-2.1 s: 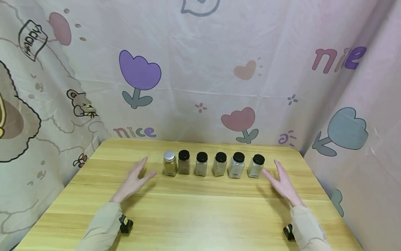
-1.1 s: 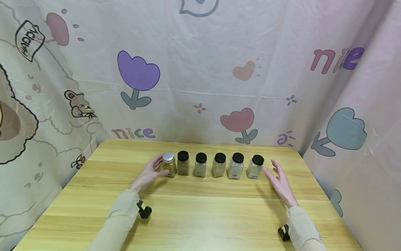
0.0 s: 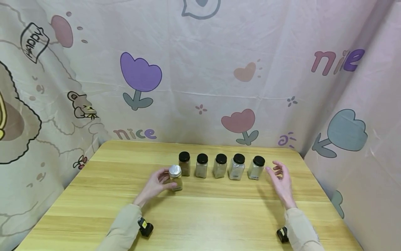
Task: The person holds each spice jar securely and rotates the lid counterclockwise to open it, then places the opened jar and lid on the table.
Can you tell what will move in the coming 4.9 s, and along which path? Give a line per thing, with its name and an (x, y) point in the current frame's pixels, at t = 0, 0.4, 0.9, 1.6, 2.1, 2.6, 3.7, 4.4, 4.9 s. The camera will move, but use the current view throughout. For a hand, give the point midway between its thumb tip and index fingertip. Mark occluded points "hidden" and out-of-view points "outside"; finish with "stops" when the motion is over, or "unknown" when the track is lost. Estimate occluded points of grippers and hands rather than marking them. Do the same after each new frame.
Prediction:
glass jar of yellow spice: (176, 181) (186, 186) (199, 191) (205, 194) stops
silver jar lid: (175, 170) (185, 175) (199, 180) (206, 182) stops
left hand: (170, 179) (180, 184) (194, 189) (203, 192) stops
right hand: (268, 166) (255, 172) (219, 183) (198, 187) stops

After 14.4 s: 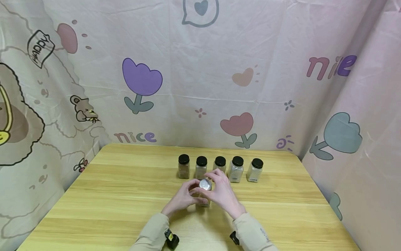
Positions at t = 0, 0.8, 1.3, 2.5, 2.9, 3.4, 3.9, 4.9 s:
glass jar of yellow spice: (205, 197) (205, 197) (205, 197) (200, 194) (192, 192) (179, 187) (166, 179) (162, 168)
silver jar lid: (206, 185) (205, 185) (205, 185) (205, 183) (206, 180) (202, 184) (193, 186) (180, 189)
left hand: (203, 196) (203, 196) (203, 196) (198, 194) (190, 192) (175, 186) (161, 176) (156, 164)
right hand: (195, 186) (197, 187) (196, 188) (198, 182) (199, 179) (194, 182) (185, 187) (172, 191)

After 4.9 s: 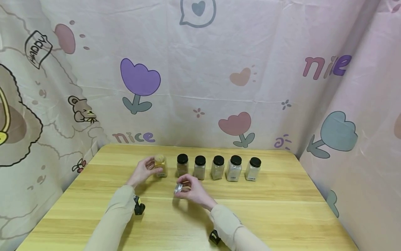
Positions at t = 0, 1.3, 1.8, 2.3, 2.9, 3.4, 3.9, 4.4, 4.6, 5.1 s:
silver jar lid: (179, 188) (165, 183) (163, 185) (161, 184) stops
left hand: (155, 164) (141, 166) (139, 167) (137, 168) (134, 169) (130, 167) (136, 167) (148, 170) (156, 172) (171, 168)
right hand: (171, 191) (156, 184) (155, 185) (154, 185) (157, 185) (166, 184) (179, 182) (195, 180) (200, 179) (208, 178)

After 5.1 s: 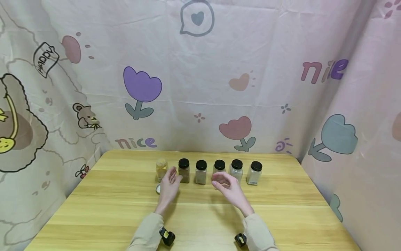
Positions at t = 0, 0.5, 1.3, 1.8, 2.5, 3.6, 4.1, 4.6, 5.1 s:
black-lidded jar of brown spice: (184, 171) (184, 171) (184, 170) (184, 174) (189, 182) (207, 192) stops
left hand: (172, 173) (176, 168) (180, 166) (180, 171) (189, 182) (207, 193) stops
right hand: (209, 181) (210, 182) (209, 182) (209, 182) (210, 182) (204, 184) (199, 185) stops

